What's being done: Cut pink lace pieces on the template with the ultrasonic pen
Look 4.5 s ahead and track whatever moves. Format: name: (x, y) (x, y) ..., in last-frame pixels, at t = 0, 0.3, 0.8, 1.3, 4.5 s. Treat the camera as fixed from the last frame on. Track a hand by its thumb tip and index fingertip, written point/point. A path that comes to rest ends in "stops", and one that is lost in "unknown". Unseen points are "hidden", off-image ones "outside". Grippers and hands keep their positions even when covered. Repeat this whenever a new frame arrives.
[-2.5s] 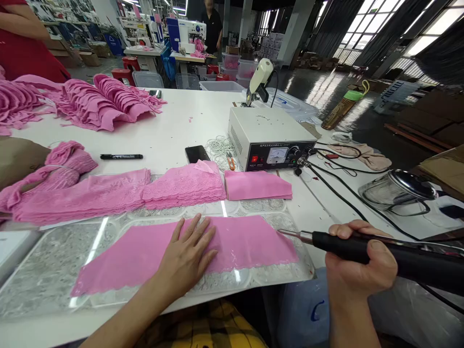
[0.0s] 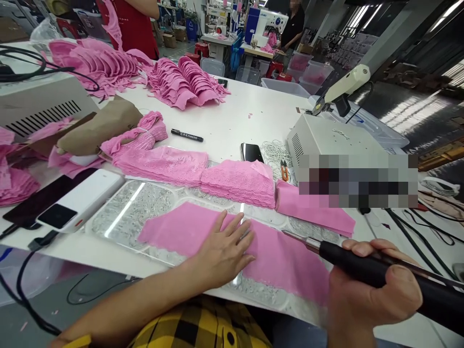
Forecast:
black ultrasonic pen: (377, 272) (371, 270) (368, 267) (344, 273) hidden
lined pink lace panel: (181, 232) (181, 229) (180, 231) (192, 231) (196, 242)
lined pink lace panel: (286, 263) (286, 263) (286, 263) (286, 263) (197, 248)
left hand: (255, 256)/(253, 234) (254, 258)/(253, 235) (254, 257)/(253, 236) (240, 298)/(249, 275) (158, 230)/(161, 231)
right hand: (387, 270)/(380, 255) (352, 251)/(354, 241) (351, 252)/(352, 247) (344, 266)/(340, 252) (237, 290)/(236, 278)

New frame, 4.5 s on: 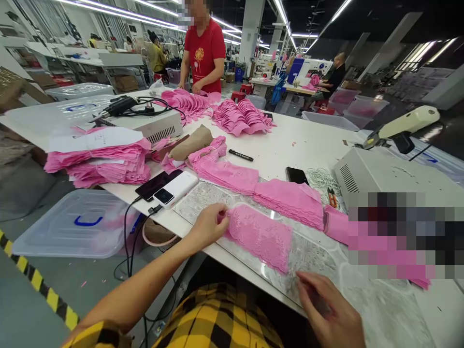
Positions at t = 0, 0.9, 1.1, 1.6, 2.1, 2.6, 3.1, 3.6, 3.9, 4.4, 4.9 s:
lined pink lace panel: (254, 235) (253, 222) (252, 189) (229, 174) hidden hidden hidden hidden hidden hidden hidden
lined pink lace panel: (260, 237) (255, 222) (254, 190) (230, 173) stops
sheer pink lace piece: hidden hidden hidden hidden hidden hidden (282, 188) (284, 187) (267, 210) (259, 225) (259, 232)
left hand: (226, 218)/(227, 219) (218, 209)/(219, 212) (221, 163)/(222, 167) (205, 168)/(205, 172) (259, 193)/(261, 189) (263, 194)/(265, 188) (267, 189)/(268, 183) (256, 177)/(256, 182) (233, 201)/(234, 206) (227, 207)/(228, 213) (231, 232)/(243, 224)

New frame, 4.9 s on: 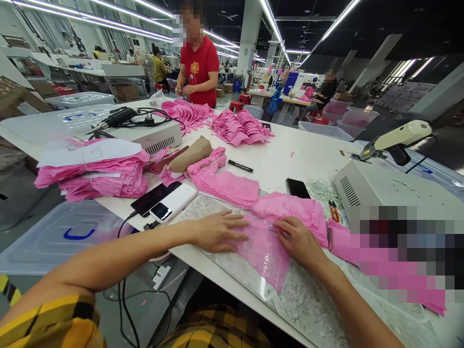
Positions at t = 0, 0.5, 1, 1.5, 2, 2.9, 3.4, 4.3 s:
sheer pink lace piece: (261, 251) (251, 249) stops
sheer pink lace piece: hidden (279, 211) (294, 204) (376, 227) (393, 313) (386, 313) (399, 315) (378, 330)
left hand: (231, 251)/(245, 242) (258, 235)/(254, 221) (279, 202)/(279, 202) (319, 211)/(309, 215) (342, 261)/(338, 265) (308, 304)/(322, 299) (310, 312)/(328, 300) (343, 248)/(343, 239)
right hand: (278, 230)/(272, 226) (277, 219)/(275, 222) (283, 206)/(278, 201) (401, 214)/(377, 215) (429, 342)/(402, 335) (381, 332)/(370, 331) (385, 334)/(374, 320) (428, 295)/(413, 291)

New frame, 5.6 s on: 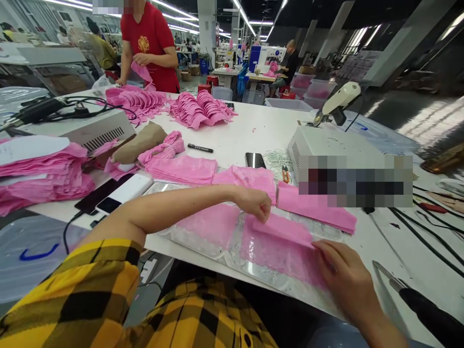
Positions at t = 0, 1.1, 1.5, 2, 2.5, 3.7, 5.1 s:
plain pink fabric piece: (284, 232) (281, 247) (281, 246) (274, 245) (261, 252) stops
plain pink fabric piece: hidden hidden hidden (273, 235) (254, 218) (211, 219) (206, 218)
left hand: (264, 221)/(260, 221) (249, 261)/(246, 256) (248, 253)/(245, 258) (248, 244)/(247, 251) (244, 215)/(244, 228) (189, 207)/(184, 213) (183, 212)/(186, 216)
right hand: (318, 250)/(312, 243) (308, 276)/(297, 264) (308, 277)/(299, 263) (291, 255)/(284, 250) (266, 212)/(254, 206) (235, 209)/(241, 216) (234, 237)/(228, 235)

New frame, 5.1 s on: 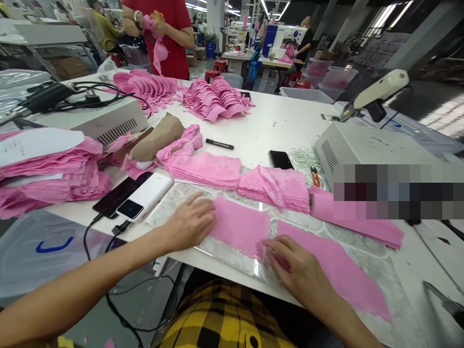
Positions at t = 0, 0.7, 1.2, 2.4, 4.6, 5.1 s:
black ultrasonic pen: (451, 313) (451, 313) (451, 313) (451, 313) hidden outside
plain pink fabric piece: (334, 266) (331, 261) (344, 269) (362, 270) (350, 270) (344, 268)
plain pink fabric piece: (236, 225) (231, 211) stops
left hand: (213, 219)/(215, 222) (286, 262)/(297, 244) (283, 262)/(281, 262) (326, 285)/(346, 280) (357, 311)/(379, 310) (355, 312)/(375, 308)
right hand: (274, 251)/(264, 246) (372, 279)/(362, 265) (386, 293)/(375, 275) (408, 329)/(403, 313) unknown

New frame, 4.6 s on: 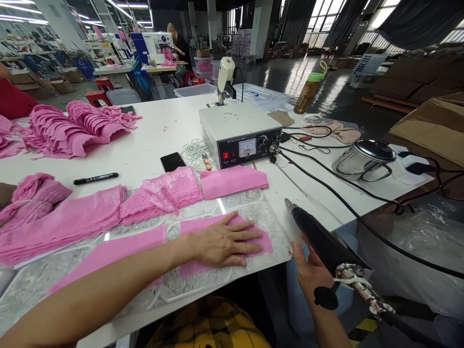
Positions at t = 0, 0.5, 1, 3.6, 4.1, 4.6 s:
black ultrasonic pen: hidden (361, 234) (364, 265) hidden (198, 285) hidden
plain pink fabric piece: (226, 242) (226, 241) (225, 237) (193, 252) stops
plain pink fabric piece: (112, 256) (112, 256) (112, 256) (112, 256) (112, 256) (123, 273)
left hand: (247, 268)/(263, 252) (248, 269)/(262, 252) (249, 270)/(263, 255) (181, 297)/(196, 274) (181, 298)/(196, 272) (138, 300)/(158, 277)

